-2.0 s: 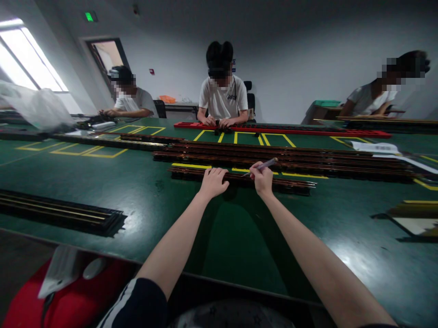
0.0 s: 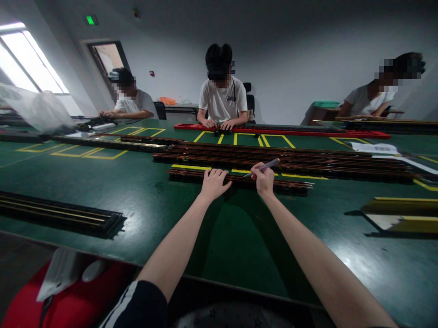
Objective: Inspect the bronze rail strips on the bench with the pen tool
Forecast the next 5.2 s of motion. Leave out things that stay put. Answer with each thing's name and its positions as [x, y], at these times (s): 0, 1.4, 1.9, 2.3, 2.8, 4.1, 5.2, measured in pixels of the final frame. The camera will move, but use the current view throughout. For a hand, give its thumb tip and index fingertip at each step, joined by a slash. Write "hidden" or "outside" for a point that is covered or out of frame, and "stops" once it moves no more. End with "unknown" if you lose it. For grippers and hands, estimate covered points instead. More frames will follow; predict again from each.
bundle of short bronze rail strips: [239, 180] [232, 180] [231, 179] [231, 180] [231, 180] [225, 179] [223, 178]

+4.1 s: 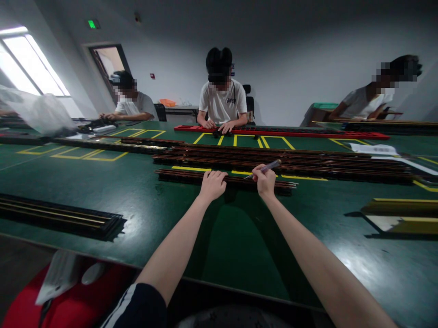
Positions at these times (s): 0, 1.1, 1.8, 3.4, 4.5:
bundle of short bronze rail strips: [225, 180] [223, 180] [219, 180] [213, 179] [212, 179]

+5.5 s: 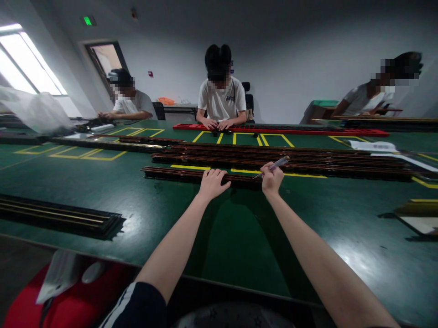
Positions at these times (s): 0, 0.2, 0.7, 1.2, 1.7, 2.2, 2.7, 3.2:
grey pen tool: hidden hidden [274, 167] [273, 166] [274, 166] [278, 166] [277, 166] [283, 166]
bundle of short bronze rail strips: [210, 178] [210, 178] [210, 178] [205, 177] [201, 177] stops
left hand: [230, 181]/[227, 174] [229, 180]/[227, 174] [228, 180]/[228, 173] [223, 179]/[228, 172] [218, 179]/[229, 172] stops

